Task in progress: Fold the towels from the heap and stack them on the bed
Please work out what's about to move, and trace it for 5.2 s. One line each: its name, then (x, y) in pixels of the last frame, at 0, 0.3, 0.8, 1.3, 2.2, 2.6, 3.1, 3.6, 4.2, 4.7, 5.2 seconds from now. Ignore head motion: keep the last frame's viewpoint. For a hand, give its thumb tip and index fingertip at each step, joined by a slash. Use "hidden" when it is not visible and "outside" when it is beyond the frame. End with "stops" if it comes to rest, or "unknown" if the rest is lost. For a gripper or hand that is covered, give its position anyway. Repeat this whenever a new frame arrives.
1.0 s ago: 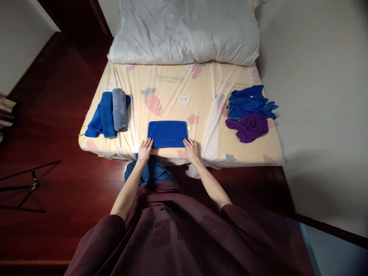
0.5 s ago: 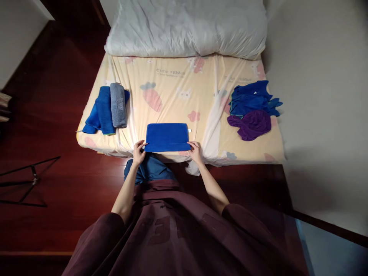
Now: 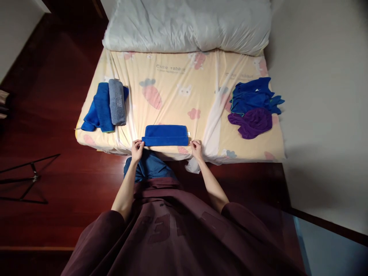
blue towel: (166, 136) (166, 136) (166, 136) (166, 134) (167, 139) (167, 140) (165, 142) (167, 142) (162, 142) (151, 129) (110, 120)
left hand: (144, 142)/(143, 144) (144, 141)/(143, 143) (146, 142)/(144, 139) (149, 145)/(153, 135) (146, 143)/(145, 139) (146, 140)/(144, 139) (145, 147)/(144, 150) (151, 140)/(151, 146) (148, 140)/(147, 140) (134, 127)/(133, 122) (85, 112)/(85, 106)
right hand: (191, 141)/(189, 145) (189, 141)/(190, 144) (187, 141)/(188, 143) (182, 144)/(178, 136) (187, 141)/(187, 140) (187, 139)/(189, 138) (185, 143)/(184, 138) (178, 148)/(175, 142) (179, 143)/(175, 136) (164, 139)/(163, 135) (122, 136)/(122, 131)

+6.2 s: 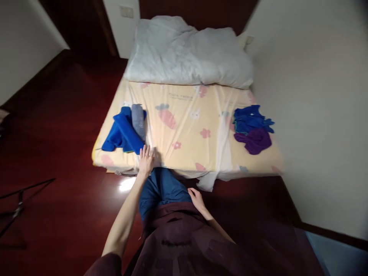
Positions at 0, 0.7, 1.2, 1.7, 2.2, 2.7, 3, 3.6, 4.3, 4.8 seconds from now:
purple towel: (255, 140) (255, 140) (255, 140) (258, 140) (243, 149) (225, 163) (219, 166) (205, 177) (149, 193) (148, 194)
left hand: (155, 158)/(157, 152) (192, 186)/(194, 186) (182, 205)/(183, 201) unknown
right hand: (188, 188)/(186, 189) (232, 166)/(229, 162) (243, 144)/(244, 139) (242, 140)/(242, 141) (216, 163)/(212, 164) (195, 186)/(195, 187) (192, 195)/(191, 199) (187, 194)/(182, 193) (221, 193)/(214, 192) (218, 200)/(213, 199)

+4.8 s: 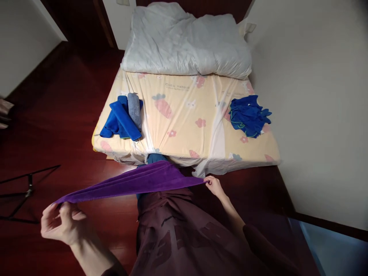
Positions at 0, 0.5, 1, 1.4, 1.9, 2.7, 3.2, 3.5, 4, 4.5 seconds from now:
purple towel: (144, 179) (165, 170) (205, 129) (212, 124) (207, 142) (205, 101) (192, 128) stops
right hand: (208, 182)/(203, 182) (220, 171)/(217, 171) (285, 122)/(284, 121) (289, 130)/(288, 129) (288, 119)/(289, 121) (265, 117)/(265, 115) (235, 147)/(232, 147) (237, 152)/(234, 152) (210, 138)/(213, 134) (209, 138)/(213, 132)

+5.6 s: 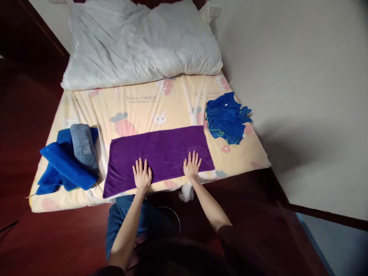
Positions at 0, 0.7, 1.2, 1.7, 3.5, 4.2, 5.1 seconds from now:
left hand: (149, 166)/(145, 158) (149, 168)/(146, 158) (150, 168)/(147, 159) (150, 168)/(147, 159) (118, 204)/(118, 191) (115, 211)/(107, 199) (125, 206)/(124, 192)
right hand: (186, 159)/(190, 152) (189, 136)/(194, 131) (193, 129)/(200, 124) (170, 166)/(171, 155) (165, 179)/(169, 179) (167, 199)/(164, 191) (163, 195)/(164, 187)

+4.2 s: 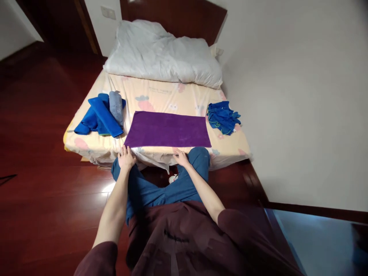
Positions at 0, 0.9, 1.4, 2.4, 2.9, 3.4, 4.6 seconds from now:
purple towel: (169, 130) (169, 130) (169, 130) (169, 130) (170, 132) (170, 131) (188, 83)
left hand: (133, 156)/(128, 146) (141, 153)/(141, 145) (140, 152)/(141, 145) (160, 121)/(160, 123) (170, 114)/(171, 112) (173, 111)/(172, 111) (165, 0)/outside
right hand: (174, 156)/(172, 151) (173, 149)/(173, 146) (173, 147)/(173, 146) (173, 145)/(172, 146) (170, 147)/(169, 147) (168, 146)/(168, 146) (250, 65)/(243, 71)

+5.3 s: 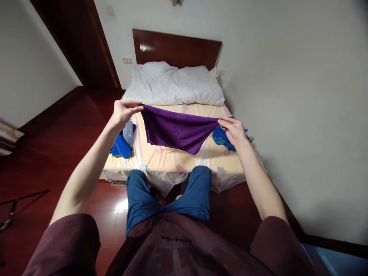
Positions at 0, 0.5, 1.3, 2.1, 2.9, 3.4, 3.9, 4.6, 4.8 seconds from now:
purple towel: (178, 130) (175, 148) (171, 123) (170, 147) (169, 148) (168, 151) stops
left hand: (145, 107)/(140, 102) (141, 130)/(138, 128) (147, 129)/(144, 129) (148, 159)/(147, 158) (145, 162)/(145, 160) (187, 162)/(186, 163) (188, 164)/(188, 164) (187, 177)/(188, 178) (169, 195)/(171, 196)
right hand: (216, 120)/(219, 118) (214, 135)/(216, 134) (198, 134)/(200, 133) (189, 164)/(190, 163) (187, 162)/(190, 164) (187, 138)/(186, 137) (186, 136)/(185, 137) (174, 145)/(174, 140) (181, 149)/(184, 145)

